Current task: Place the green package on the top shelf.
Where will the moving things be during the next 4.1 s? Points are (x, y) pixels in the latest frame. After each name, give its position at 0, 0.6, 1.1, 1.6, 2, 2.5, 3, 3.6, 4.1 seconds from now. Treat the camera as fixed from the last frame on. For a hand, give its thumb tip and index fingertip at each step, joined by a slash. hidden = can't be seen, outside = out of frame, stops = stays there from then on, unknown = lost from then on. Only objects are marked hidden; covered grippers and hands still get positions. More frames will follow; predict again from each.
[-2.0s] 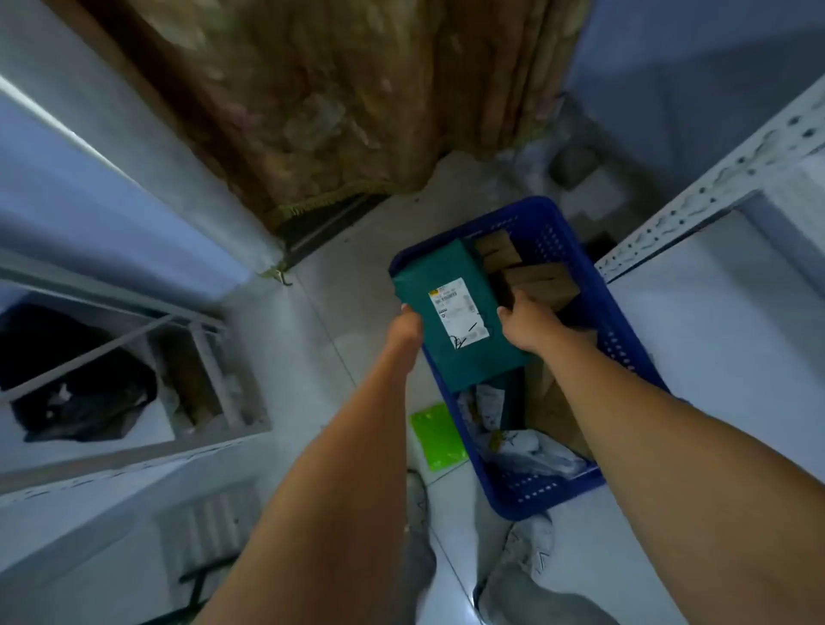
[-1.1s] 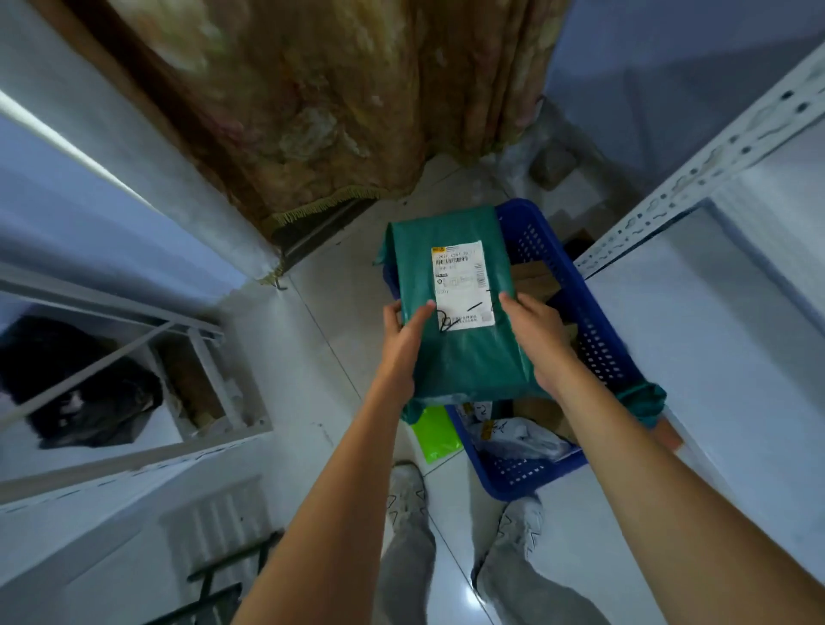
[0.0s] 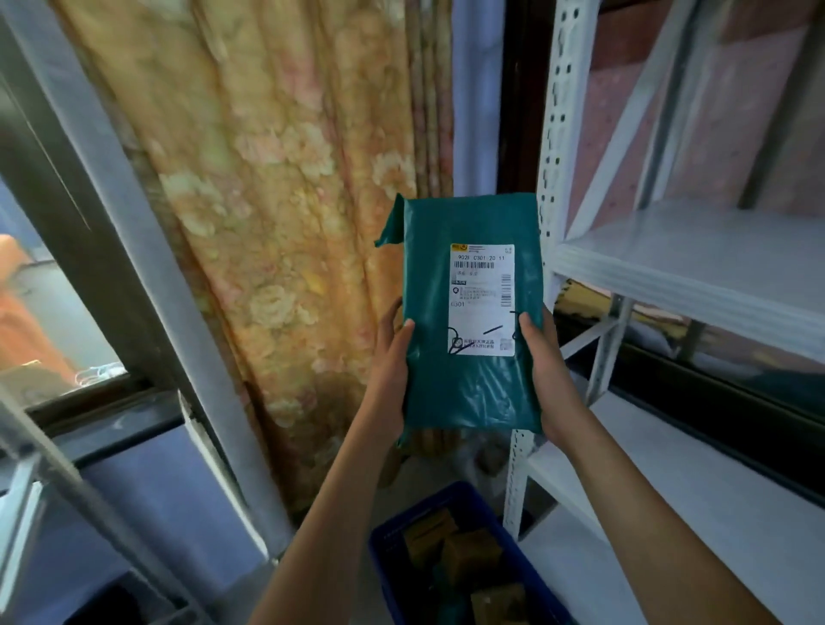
large green package: (470, 313) (591, 242) hidden hidden hidden hidden hidden hidden hidden
left hand: (410, 316)/(407, 294) (512, 257)/(511, 228) outside unknown
right hand: (519, 314)/(519, 292) (695, 257)/(708, 230) unknown

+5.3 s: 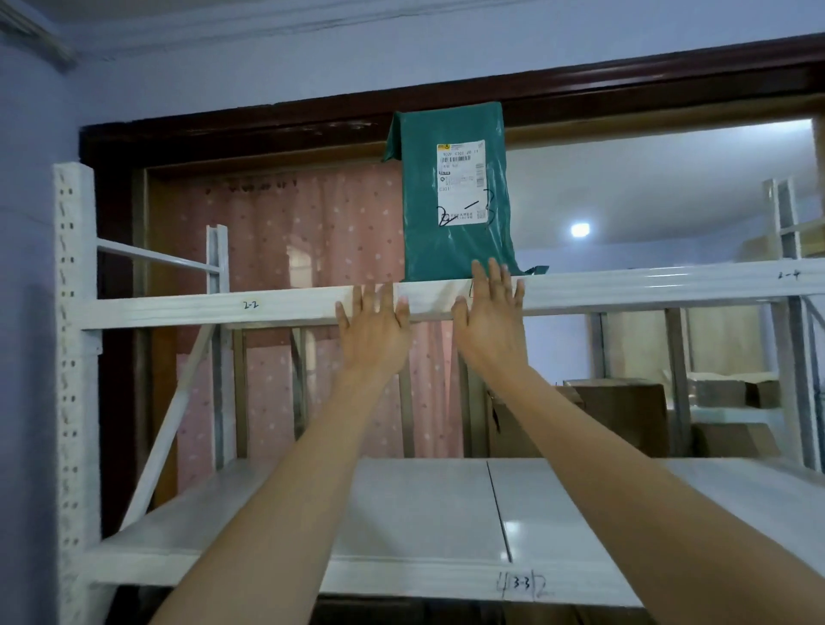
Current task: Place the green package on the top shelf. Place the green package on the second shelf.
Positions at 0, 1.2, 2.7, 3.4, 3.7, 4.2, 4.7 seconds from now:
left hand: (398, 301)/(385, 284) outside outside outside outside outside outside
right hand: (465, 296)/(479, 266) outside outside outside outside outside outside

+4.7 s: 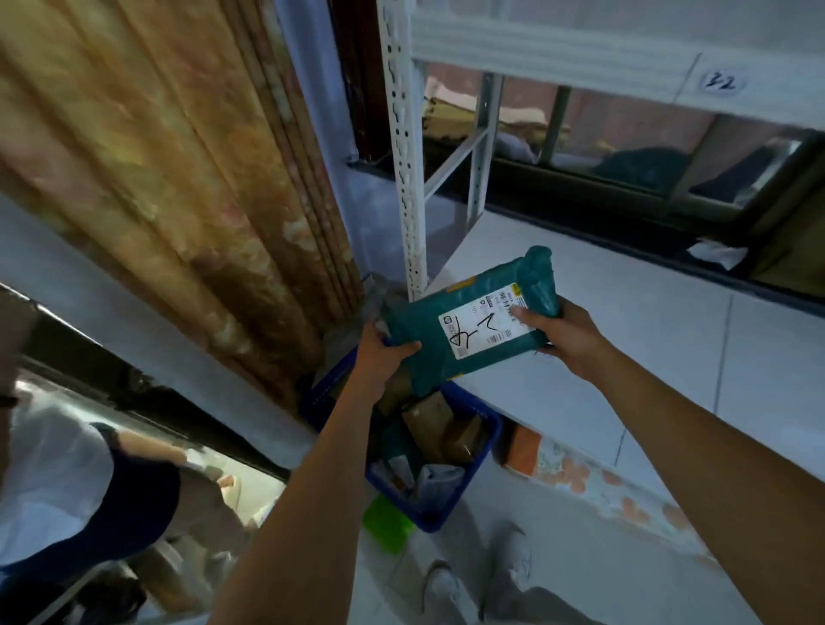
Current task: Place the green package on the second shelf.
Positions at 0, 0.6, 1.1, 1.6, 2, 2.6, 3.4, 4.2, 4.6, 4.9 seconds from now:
small green package marked 2-4: (472, 322) (622, 370) (689, 270) (752, 218) outside hidden hidden hidden hidden hidden
left hand: (421, 346)/(391, 318) (587, 338)/(601, 261) (650, 254)/(619, 229) (704, 183)/(682, 177) (735, 18)/(715, 58) unknown
right hand: (513, 313)/(520, 303) (604, 336)/(591, 284) (821, 229)/outside outside outside unknown

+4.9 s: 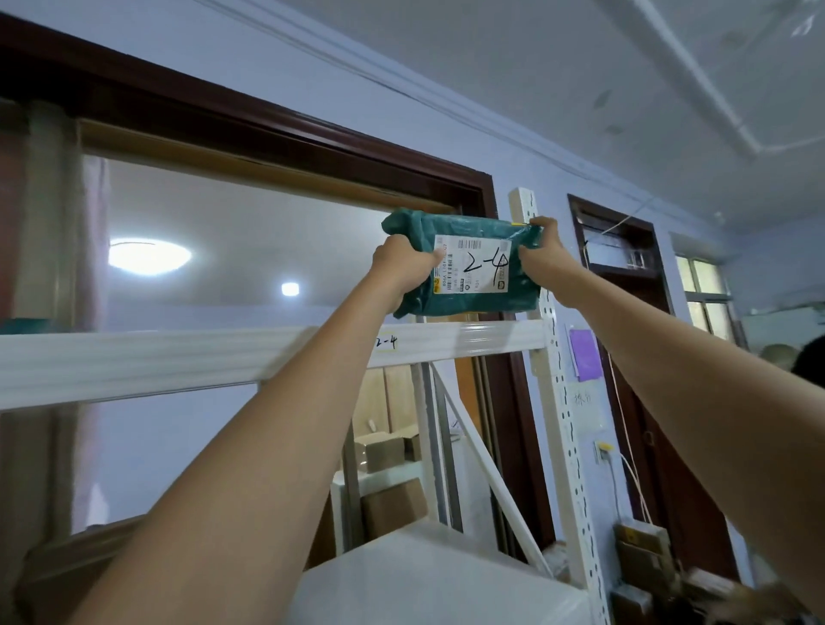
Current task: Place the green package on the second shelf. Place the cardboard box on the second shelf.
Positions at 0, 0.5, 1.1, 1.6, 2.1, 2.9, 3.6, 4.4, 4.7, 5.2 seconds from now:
small green package marked 2-4: (467, 265) (470, 283) (465, 283) (465, 284) (474, 280) hidden hidden hidden hidden hidden
left hand: (442, 250)/(426, 253) (447, 265)/(429, 271) (446, 270)/(427, 271) (448, 281)/(425, 282) (445, 280)/(413, 265) outside unknown
right hand: (522, 250)/(528, 227) (511, 269)/(506, 245) (509, 285)/(500, 247) (507, 311)/(509, 263) (506, 317)/(515, 268) outside/(260, 546) unknown

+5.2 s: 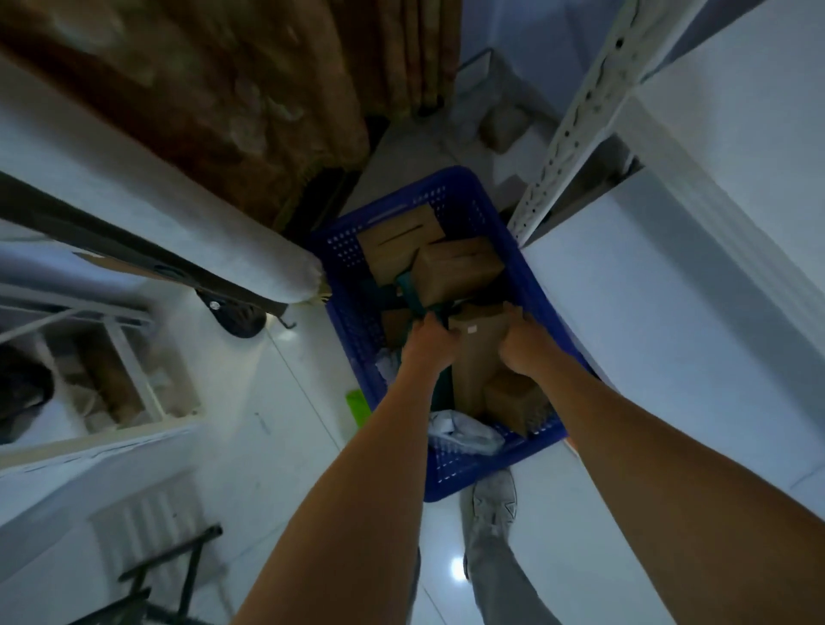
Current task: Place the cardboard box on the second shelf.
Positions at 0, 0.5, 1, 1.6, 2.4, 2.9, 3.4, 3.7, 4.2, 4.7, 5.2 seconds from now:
wide cardboard box marked 3-2: (481, 354) (486, 354) (492, 307) (500, 148) hidden hidden hidden hidden hidden hidden hidden
left hand: (452, 329)/(436, 323) (467, 328)/(456, 327) (472, 338)/(447, 297) (582, 213)/(429, 35) unknown
right hand: (505, 339)/(506, 297) (471, 330)/(469, 312) (476, 261)/(510, 277) outside unknown

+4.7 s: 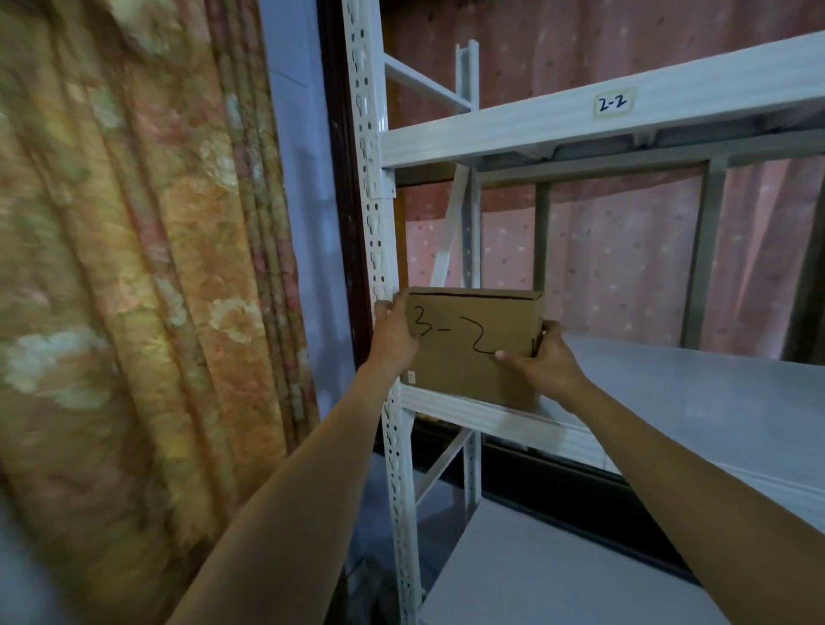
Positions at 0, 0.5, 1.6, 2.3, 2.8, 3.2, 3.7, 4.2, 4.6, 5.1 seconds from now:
narrow cardboard box marked 3-2: outside outside outside outside outside outside (432, 613) (505, 543) (589, 479) (641, 356)
left hand: (406, 337)/(405, 286) (408, 346)/(392, 295) outside outside outside outside (417, 583)/(398, 564) (486, 515)/(470, 483) (563, 451)/(552, 416) (634, 329)/(595, 265)
right hand: (493, 352)/(531, 329) (482, 358)/(537, 323) outside outside outside outside (444, 576)/(465, 556) (521, 516)/(554, 485) (618, 453)/(665, 430) (645, 338)/(727, 303)

